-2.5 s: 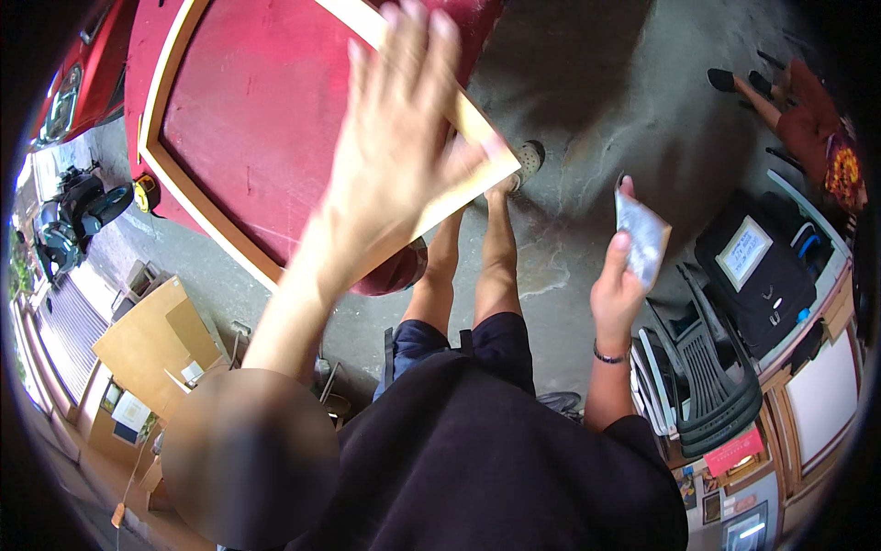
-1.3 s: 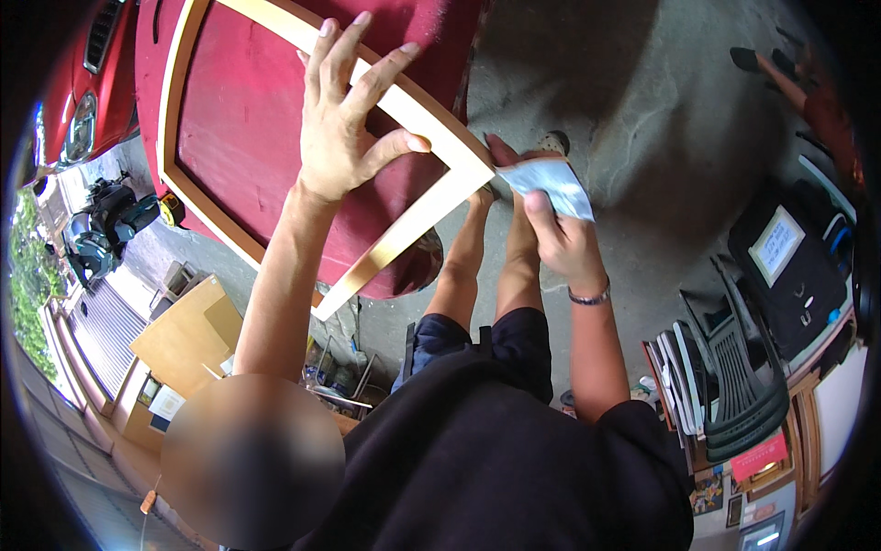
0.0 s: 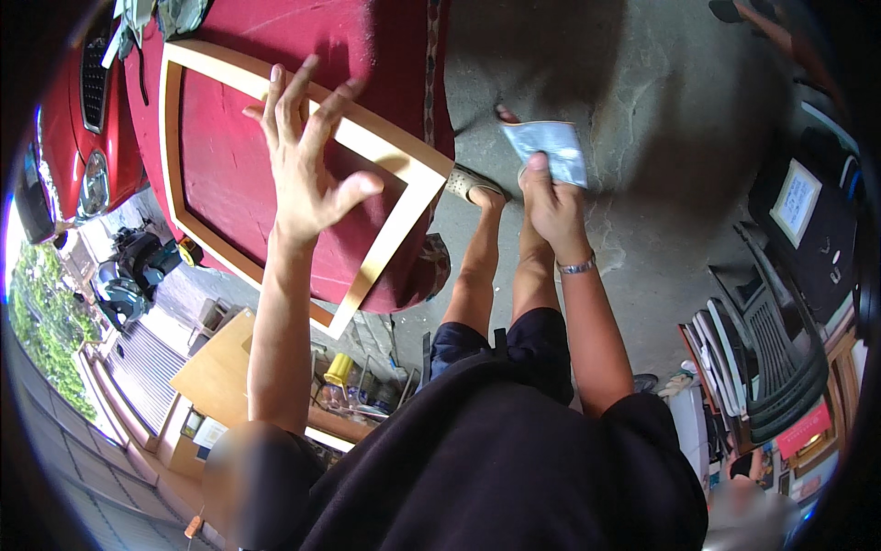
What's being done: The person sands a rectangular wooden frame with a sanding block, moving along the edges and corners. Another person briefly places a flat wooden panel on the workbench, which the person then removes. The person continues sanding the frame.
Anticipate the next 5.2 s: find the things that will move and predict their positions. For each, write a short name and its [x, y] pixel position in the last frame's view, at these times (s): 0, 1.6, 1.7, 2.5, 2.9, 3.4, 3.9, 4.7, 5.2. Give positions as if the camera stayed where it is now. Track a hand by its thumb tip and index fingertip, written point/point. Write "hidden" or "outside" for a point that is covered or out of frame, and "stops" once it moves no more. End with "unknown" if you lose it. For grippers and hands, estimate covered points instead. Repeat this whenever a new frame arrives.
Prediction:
rectangular wooden frame: [292, 179] [285, 197] [285, 193] [280, 184] [284, 179] [298, 187] [293, 195] [286, 189] [272, 194]
folded grey sandpaper: [548, 150] [438, 243] [456, 213] [504, 194] [503, 204] [559, 163] [443, 245] [503, 193] [446, 207]
left hand: [402, 187]/[360, 88] [381, 146]/[376, 100] [381, 143]/[376, 96] [397, 141]/[385, 93] [395, 136]/[385, 90] [463, 234]/[437, 165] [360, 140]/[348, 81] [380, 130]/[367, 81] [377, 134]/[361, 75]
right hand: [529, 155]/[511, 160] [413, 228]/[428, 189] [415, 216]/[429, 179] [466, 198]/[447, 173] [467, 198]/[450, 169] [547, 167]/[526, 154] [412, 238]/[425, 194] [442, 205]/[435, 203] [462, 211]/[422, 160]

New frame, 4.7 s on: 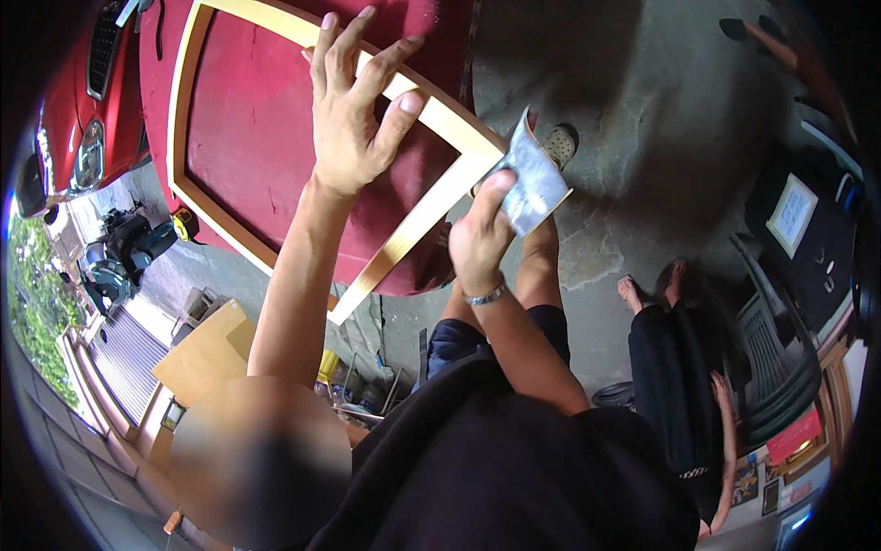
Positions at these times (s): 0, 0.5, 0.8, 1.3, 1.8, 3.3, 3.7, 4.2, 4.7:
folded grey sandpaper: [531, 179] [492, 176] [560, 217] [635, 205] [471, 231] [486, 193] [469, 233] [505, 190] [516, 187]
left hand: [426, 94]/[416, 45] [425, 96]/[415, 37] [428, 100]/[411, 39] [518, 239]/[520, 180] [419, 107]/[401, 45] [419, 109]/[405, 53] [415, 106]/[405, 47] [422, 106]/[406, 51] [427, 110]/[410, 54]
right hand: [471, 186]/[459, 186] [506, 184]/[474, 125] [536, 222]/[548, 158] [618, 208]/[608, 184] [447, 213]/[461, 175] [439, 217]/[443, 175] [438, 219]/[461, 172] [457, 204]/[464, 162] [480, 176]/[483, 149]

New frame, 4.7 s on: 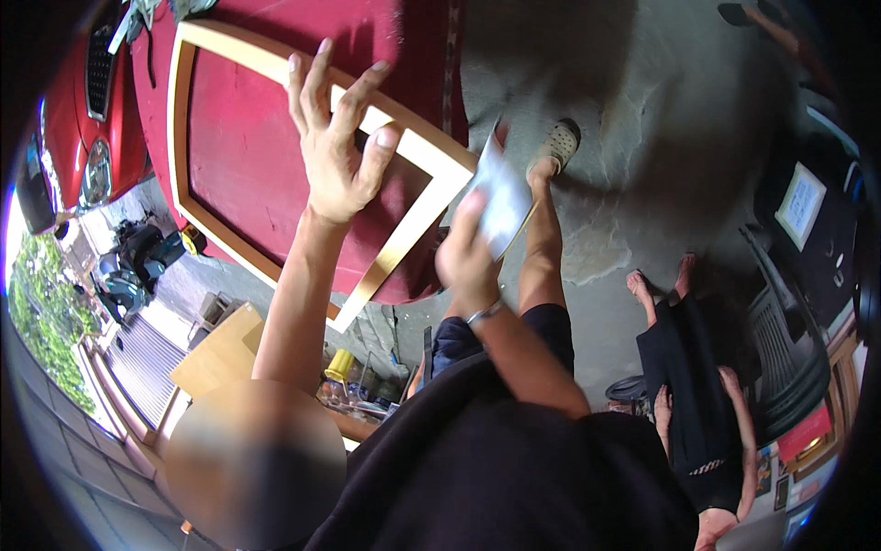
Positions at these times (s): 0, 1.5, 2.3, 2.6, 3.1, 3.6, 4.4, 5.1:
rectangular wooden frame: [306, 169] [306, 167] [301, 174] [304, 169] [306, 170] [306, 170] [320, 150] [319, 160]
folded grey sandpaper: [500, 194] [521, 190] [579, 170] [578, 177] [580, 173] [598, 175] [620, 73] outside
left hand: [401, 128]/[381, 72] [402, 126]/[383, 68] [451, 173]/[464, 142] [460, 156]/[461, 116] [498, 281]/[512, 227] [527, 308]/[527, 261] [329, 268]/[318, 275] [401, 285]/[381, 263]
right hand: [462, 186]/[466, 157] [494, 178]/[478, 150] [576, 177]/[546, 169] [570, 186]/[543, 178] [577, 181]/[542, 174] [601, 185]/[566, 163] [659, 85]/[593, 49] outside

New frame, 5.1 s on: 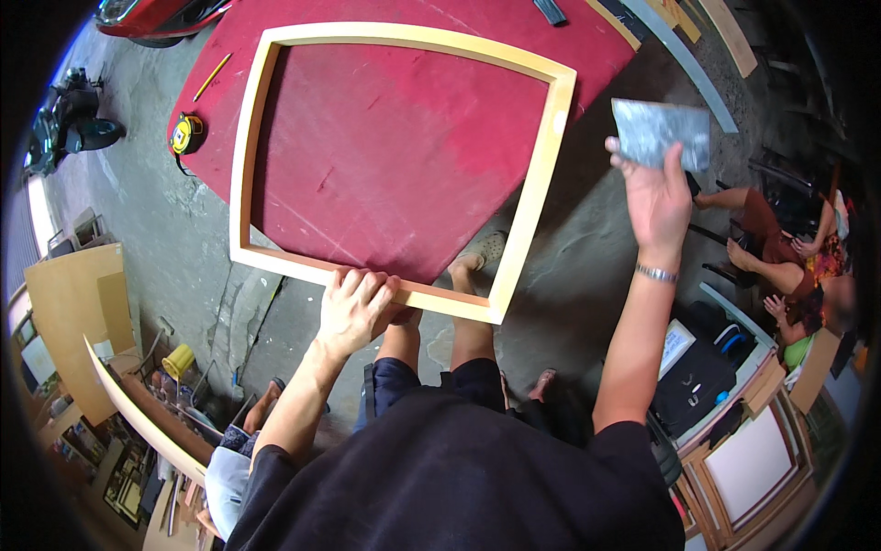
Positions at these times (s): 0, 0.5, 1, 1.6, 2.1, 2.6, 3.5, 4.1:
rectangular wooden frame: [394, 163] [385, 131] [383, 147] stops
folded grey sandpaper: [661, 134] [548, 265] [524, 254] [536, 258] [534, 254] [527, 249] [524, 246] [513, 226]
left hand: [392, 304]/[396, 277] [464, 199]/[430, 175] [531, 109]/[518, 46] [530, 104]/[518, 45] [526, 104]/[514, 44] [527, 103]/[513, 44] [528, 103]/[514, 43] [526, 103]/[520, 61]
right hand: [681, 146]/[644, 119] [555, 266]/[538, 234] [543, 255]/[514, 221] [545, 255]/[519, 222] [541, 253]/[515, 222] [540, 251]/[514, 218] [537, 249]/[516, 207] [529, 245]/[507, 203]

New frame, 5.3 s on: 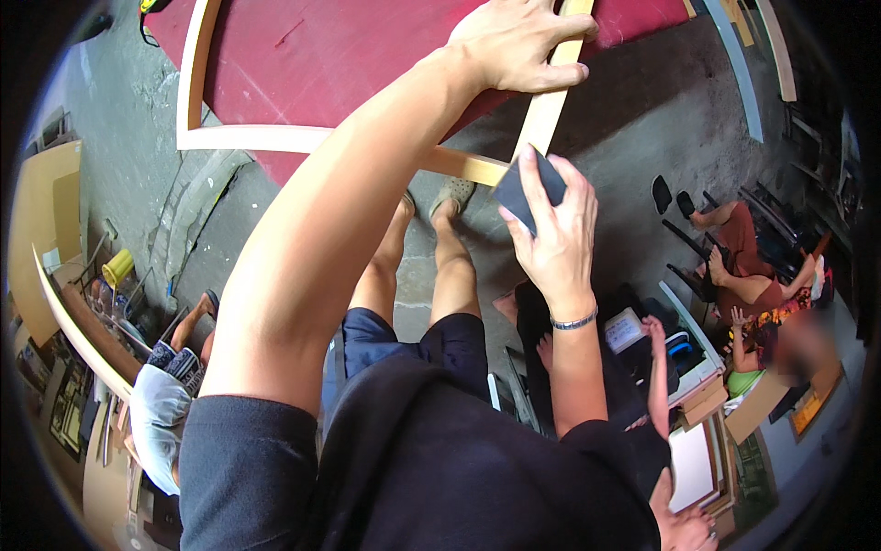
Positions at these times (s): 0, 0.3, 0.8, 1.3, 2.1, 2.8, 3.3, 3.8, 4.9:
rectangular wooden frame: [379, 44] [380, 50] [383, 69] [382, 68] [385, 70] [385, 73] [388, 75] [386, 76] [378, 78]
folded grey sandpaper: [529, 189] [531, 199] [531, 196] [536, 212] [537, 210] [522, 183] [522, 177] [526, 186] [518, 175]
left hand: [581, 68]/[591, 31] [581, 53]/[583, 32] [582, 48]/[578, 28] [583, 50]/[576, 28] [581, 49]/[575, 29] [585, 49]/[577, 25] [586, 49]/[578, 27] [583, 50]/[580, 26] [579, 51]/[573, 27]
right hand: [505, 213]/[527, 153] [509, 217]/[528, 165] [528, 215]/[514, 163] [529, 226]/[516, 178] [530, 227]/[514, 180] [531, 216]/[508, 167] [529, 210]/[508, 160] [529, 212]/[506, 161] [522, 212]/[505, 161]

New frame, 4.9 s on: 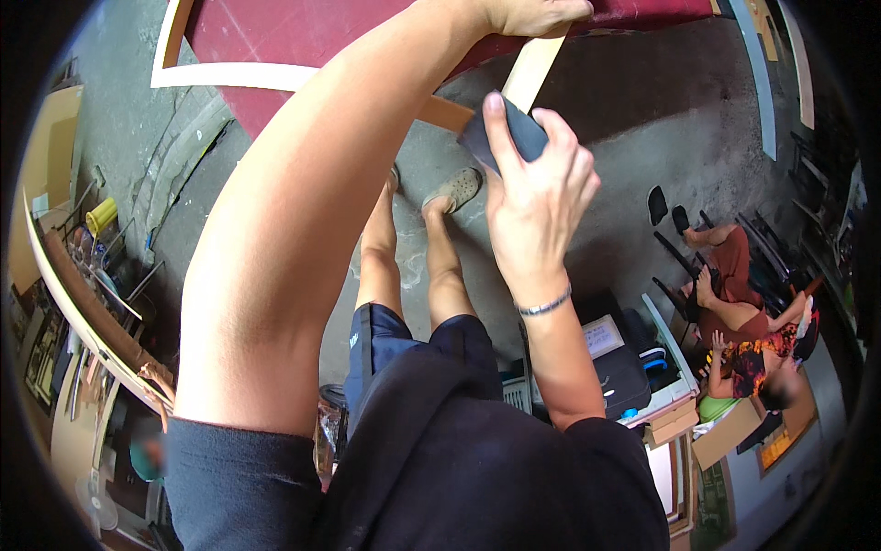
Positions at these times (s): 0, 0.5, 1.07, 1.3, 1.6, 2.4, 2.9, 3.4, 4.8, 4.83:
folded grey sandpaper: [502, 135] [565, 235] [564, 240] [586, 253] [579, 242] [505, 187] [500, 195] [508, 206] [494, 191] [491, 186]
left hand: [587, 11]/outside [502, 81]/[504, 54] [521, 197]/[522, 193] [534, 213]/[537, 211] [520, 225]/[530, 227] [578, 47]/outside [576, 39]/outside [577, 43]/outside [581, 49]/outside [582, 49]/outside
right hand: [503, 180]/[489, 115] [581, 228]/[555, 193] [632, 317]/[556, 209] [560, 296]/[565, 225] [584, 259]/[540, 195] [511, 181]/[502, 127] [507, 180]/[501, 126] [515, 192]/[505, 139] [510, 189]/[500, 134] [507, 178]/[495, 123]

